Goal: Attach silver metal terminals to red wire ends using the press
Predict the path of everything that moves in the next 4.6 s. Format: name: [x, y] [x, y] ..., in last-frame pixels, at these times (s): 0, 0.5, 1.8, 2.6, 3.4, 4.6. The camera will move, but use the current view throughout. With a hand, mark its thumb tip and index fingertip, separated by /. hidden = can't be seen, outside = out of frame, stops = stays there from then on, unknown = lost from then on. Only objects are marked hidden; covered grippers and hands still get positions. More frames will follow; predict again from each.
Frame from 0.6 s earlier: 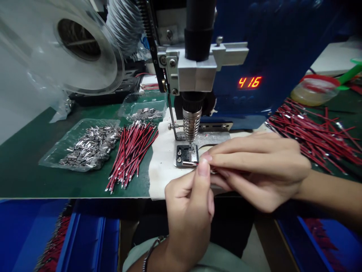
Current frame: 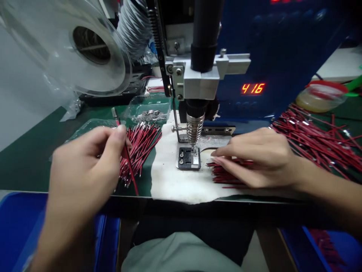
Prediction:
silver metal terminal: hidden hidden [172, 146] [189, 149] stops
left hand: [128, 131]/[129, 150] [140, 127]/[127, 143] [170, 146]/[169, 145] [188, 145]/[184, 147] [189, 148]/[184, 152] [189, 148]/[184, 152]
right hand: [219, 160]/[217, 163] [226, 165]/[224, 168] [205, 149]/[201, 151] [204, 152]/[204, 156] [203, 151]/[204, 157] [202, 149]/[201, 153]

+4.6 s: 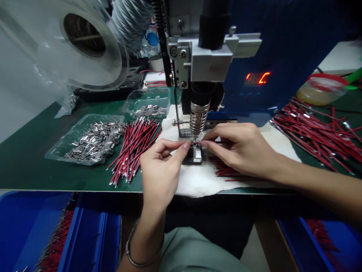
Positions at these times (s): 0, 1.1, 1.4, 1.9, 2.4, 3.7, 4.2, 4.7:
red wire: [205, 143] [205, 144] [206, 144] [206, 143] [206, 143] [279, 141] hidden hidden
silver metal terminal: [193, 144] [192, 144] [193, 144] [192, 144] [193, 144] [151, 98] hidden hidden
left hand: [192, 142]/[186, 145] [191, 142]/[187, 145] [191, 142]/[187, 144] [191, 142]/[187, 144] [191, 142]/[186, 146] [150, 98]/[146, 98] [125, 103]/[112, 108] [107, 139]/[92, 147]
right hand: [204, 142]/[203, 147] [203, 142]/[202, 146] [203, 143]/[203, 146] [204, 142]/[203, 146] [204, 143]/[202, 145] [276, 141]/[266, 146] [319, 109]/[315, 99] [229, 159]/[225, 160]

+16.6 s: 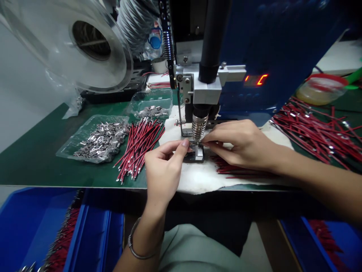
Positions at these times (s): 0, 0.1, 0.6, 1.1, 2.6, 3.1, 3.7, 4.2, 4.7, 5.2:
silver metal terminal: [193, 144] [192, 144] [192, 143] [203, 163] hidden hidden hidden hidden hidden hidden
red wire: [206, 143] [205, 143] [205, 143] [214, 160] hidden hidden hidden hidden hidden hidden
red wire: hidden hidden hidden hidden hidden [221, 153] [209, 143] [207, 144] stops
silver metal terminal: hidden hidden hidden hidden hidden hidden [127, 118] [189, 134] [195, 139] [195, 140]
left hand: [191, 140]/[192, 145] [190, 140]/[192, 147] [191, 140]/[191, 147] [191, 164]/[194, 164] [108, 131]/[103, 134] [118, 137]/[111, 139] [124, 123]/[124, 116] [187, 131]/[186, 133] [195, 135]/[188, 139] [194, 136]/[189, 141]
right hand: [208, 143]/[202, 147] [208, 143]/[203, 147] [209, 143]/[205, 148] [214, 162]/[216, 163] [226, 155]/[226, 161] [224, 152]/[222, 157] [210, 142]/[208, 145] [208, 147]/[204, 148] stops

